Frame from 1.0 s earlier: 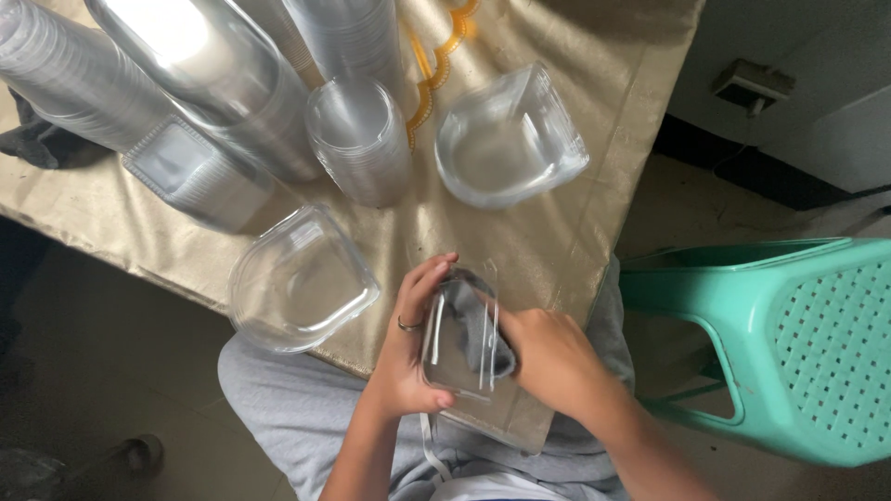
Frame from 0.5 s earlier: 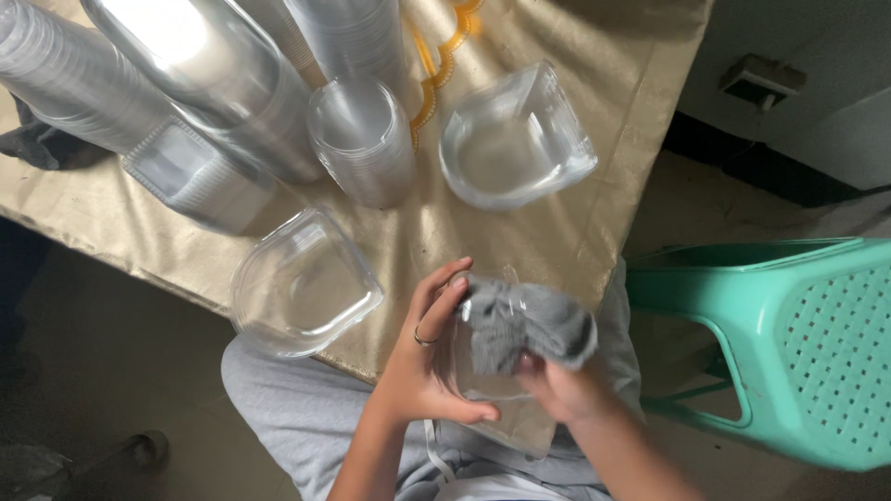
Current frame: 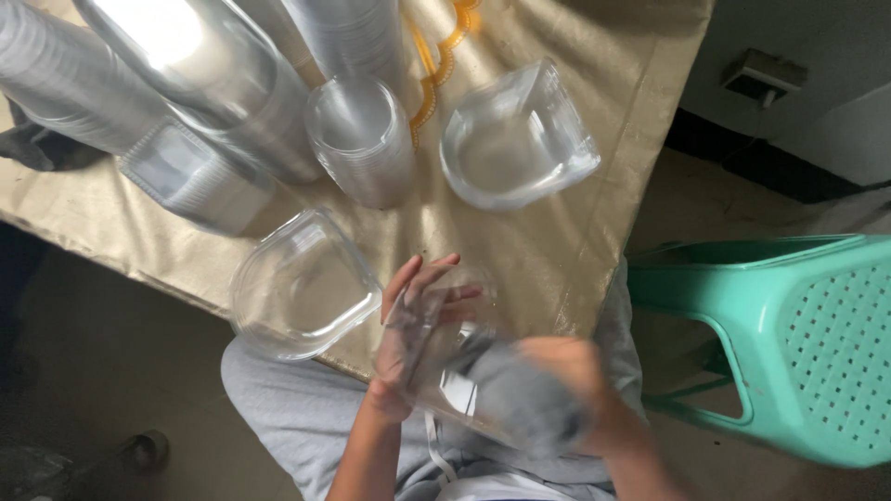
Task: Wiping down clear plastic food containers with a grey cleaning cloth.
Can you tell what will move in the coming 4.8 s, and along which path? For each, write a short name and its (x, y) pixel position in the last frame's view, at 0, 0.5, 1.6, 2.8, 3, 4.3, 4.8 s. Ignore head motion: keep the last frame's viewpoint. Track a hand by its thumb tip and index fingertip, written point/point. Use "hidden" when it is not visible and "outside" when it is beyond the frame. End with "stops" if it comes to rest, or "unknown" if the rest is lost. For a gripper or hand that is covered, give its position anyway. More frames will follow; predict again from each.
clear plastic food container: (457, 355) (463, 373) (496, 333) (494, 334) (494, 334) (489, 338) (450, 312)
grey cleaning cloth: (523, 394) (543, 332) (559, 289) (557, 290) (557, 291) (552, 303) (522, 357)
left hand: (379, 392)/(417, 256) (362, 349)/(477, 290) (412, 311)/(448, 263) (442, 333)/(444, 260) (441, 329)/(442, 259) (460, 321)/(452, 261) (425, 299)/(403, 244)
right hand: (519, 391)/(521, 372) (526, 363)/(518, 314) (567, 308)/(526, 276) (565, 307)/(525, 273) (563, 309)/(525, 274) (548, 338)/(538, 281) (506, 401)/(502, 326)

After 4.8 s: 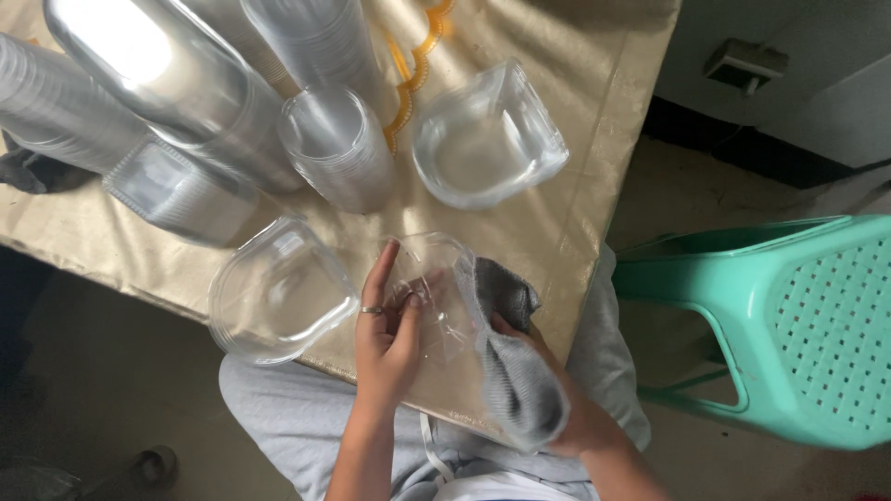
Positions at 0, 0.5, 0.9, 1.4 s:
clear plastic food container: (439, 313) (456, 320) stops
grey cleaning cloth: (512, 355) (545, 330) (524, 332) (513, 314)
left hand: (413, 301)/(389, 247) (430, 320)/(420, 256) (429, 310)/(413, 258) (436, 312)/(419, 257)
right hand: (497, 400)/(492, 325) (593, 348)/(544, 320) (552, 362)/(535, 314) (544, 355)/(529, 322)

